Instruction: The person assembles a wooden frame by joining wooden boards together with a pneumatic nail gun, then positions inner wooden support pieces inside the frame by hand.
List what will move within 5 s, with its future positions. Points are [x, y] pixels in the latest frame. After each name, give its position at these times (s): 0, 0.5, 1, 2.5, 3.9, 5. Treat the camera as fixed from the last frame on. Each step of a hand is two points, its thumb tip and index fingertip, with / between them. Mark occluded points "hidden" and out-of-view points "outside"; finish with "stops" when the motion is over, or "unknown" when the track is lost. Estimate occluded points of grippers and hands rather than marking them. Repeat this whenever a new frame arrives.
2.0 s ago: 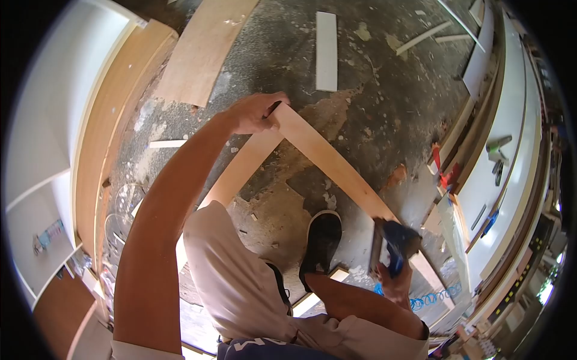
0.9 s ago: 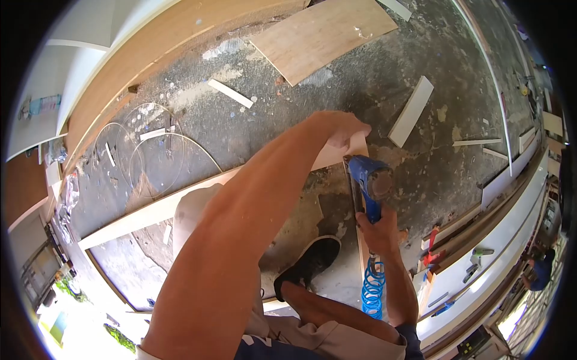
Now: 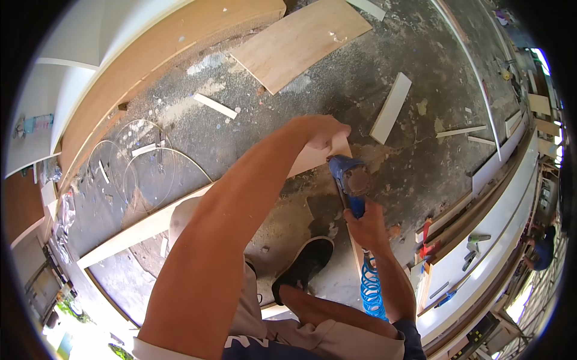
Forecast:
blue pneumatic nail gun: [349, 181] [362, 186] [355, 168] [356, 171] [355, 177] [388, 247]
left hand: [325, 147]/[344, 136] [320, 152]/[333, 131] [316, 151]/[309, 143] stops
right hand: [348, 208]/[354, 207] [355, 216]/[360, 210] [346, 201]/[351, 200] [346, 200]/[351, 200] [348, 205]/[353, 204] [382, 264]/[390, 251]

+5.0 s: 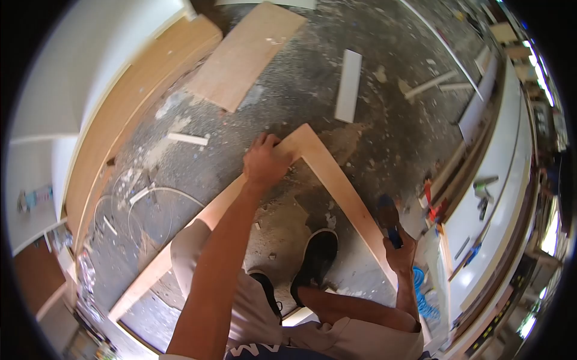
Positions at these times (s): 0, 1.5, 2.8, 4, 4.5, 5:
blue pneumatic nail gun: [389, 220] [357, 324] stops
left hand: [290, 153]/[278, 144] [258, 286]/[235, 254] outside outside [191, 347]/[187, 345] [186, 348]/[183, 347]
right hand: [388, 239]/[393, 223] outside outside [309, 338]/[311, 332] [387, 261]/[399, 252] [377, 240]/[394, 228]

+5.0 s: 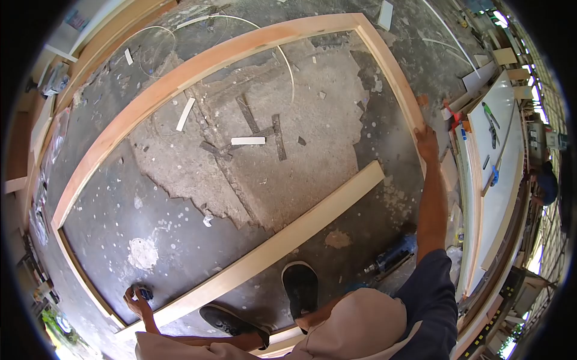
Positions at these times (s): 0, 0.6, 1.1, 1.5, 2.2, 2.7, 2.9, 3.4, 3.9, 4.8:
long pale wooden board: [266, 255] [267, 253] [275, 242] [275, 241] [214, 286] [194, 294] [191, 301] [204, 300] [262, 267] [268, 249]
small rectangular plywood block: [450, 169] [450, 168] [450, 167] [448, 161] [226, 187] [110, 299] [114, 307] stops
small crumpled blue packet: [145, 293] [144, 294] [144, 294] [144, 294] [144, 294] [144, 294] [149, 291] [161, 283] [390, 224] [398, 239]
left hand: [134, 288]/[130, 288] [138, 305]/[133, 308] [143, 295]/[134, 299] [148, 299]/[138, 303] [146, 318]/[153, 333] [145, 325]/[151, 338] [142, 331]/[150, 342] [143, 327]/[150, 338] [139, 314]/[148, 317] [151, 291]/[163, 295]
right hand: [414, 129]/[426, 124] [413, 130]/[419, 123] [438, 171]/[454, 178] [440, 163]/[456, 176] [237, 235]/[232, 148] [125, 307]/[99, 289] [130, 317]/[105, 297] [159, 290]/[155, 292] [377, 226]/[383, 209] [373, 187]/[368, 183]

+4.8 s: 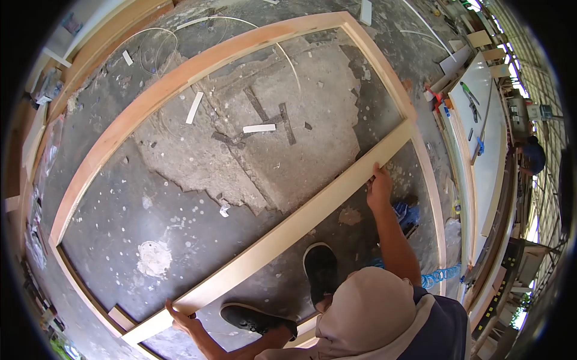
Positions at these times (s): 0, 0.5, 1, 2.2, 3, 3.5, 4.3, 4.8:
blue pneumatic nail gun: [407, 221] [407, 221] [407, 221] [407, 221] [407, 221] [407, 221] [446, 222] [442, 171]
long pale wooden board: [279, 239] [278, 233] [269, 239] [226, 247] [264, 194] stops
left hand: [166, 298]/[178, 302] [170, 293]/[181, 300] [168, 292]/[174, 291] [158, 289]/[168, 301] [194, 318]/[184, 322] [248, 288]/[231, 281] [381, 158]/[368, 145] [405, 136]/[401, 113]
right hand: [375, 162]/[370, 160] [375, 152]/[370, 151] [380, 151]/[376, 150] [382, 143]/[376, 146] [390, 254]/[400, 254] [399, 241]/[405, 243] [442, 242]/[444, 241] [442, 187]/[443, 185]

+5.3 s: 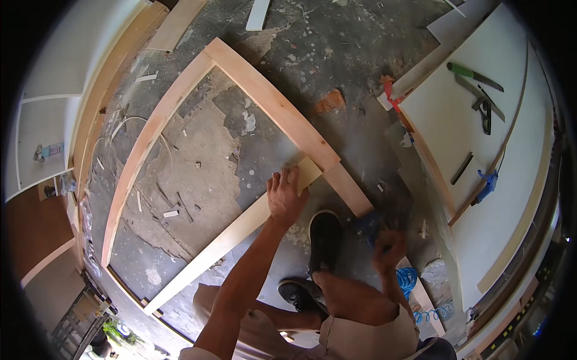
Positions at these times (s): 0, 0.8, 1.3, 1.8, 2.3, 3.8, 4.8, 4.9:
blue pneumatic nail gun: [380, 225] [366, 242] hidden hidden hidden hidden hidden hidden
long pale wooden board: [239, 229] [235, 233] [222, 229] [228, 228] [254, 221] [241, 226] stops
left hand: [303, 187]/[296, 165] [275, 214]/[268, 200] [196, 264]/[189, 263] [194, 261]/[195, 262] [197, 258]/[199, 261] [322, 178]/[314, 162] stops
right hand: [377, 241]/[388, 230] [320, 175]/[312, 164] [318, 167]/[315, 152] [310, 169]/[306, 153] [321, 177]/[304, 158] [342, 175]/[338, 151] [336, 177]/[338, 152] [336, 178]/[338, 153]

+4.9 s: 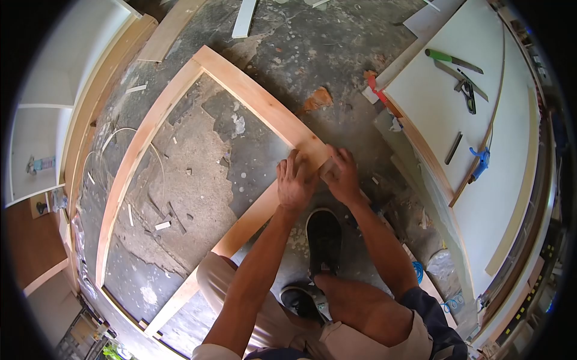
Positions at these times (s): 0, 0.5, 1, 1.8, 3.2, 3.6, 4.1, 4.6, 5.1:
blue pneumatic nail gun: hidden hidden [371, 216] [399, 215] [343, 183] [343, 184] [350, 186] [339, 172] [335, 166]
long pale wooden board: [238, 236] [236, 234] [237, 232] [233, 236] [229, 238] [230, 237] [230, 239] [223, 244] [220, 247]
left hand: [315, 173]/[306, 157] [312, 174]/[306, 158] [315, 170]/[306, 149] [314, 172]/[294, 140] [315, 176]/[298, 143] [315, 179]/[298, 145] [316, 173]/[298, 142] [304, 181]/[294, 142] [306, 181]/[293, 143]
right hand: [330, 173]/[329, 147] [328, 172]/[329, 145] [372, 224]/[384, 205] [388, 232]/[399, 230] [347, 206]/[353, 198] [347, 206]/[353, 198] [354, 212]/[358, 202] [342, 198]/[350, 193] [338, 193]/[347, 192]

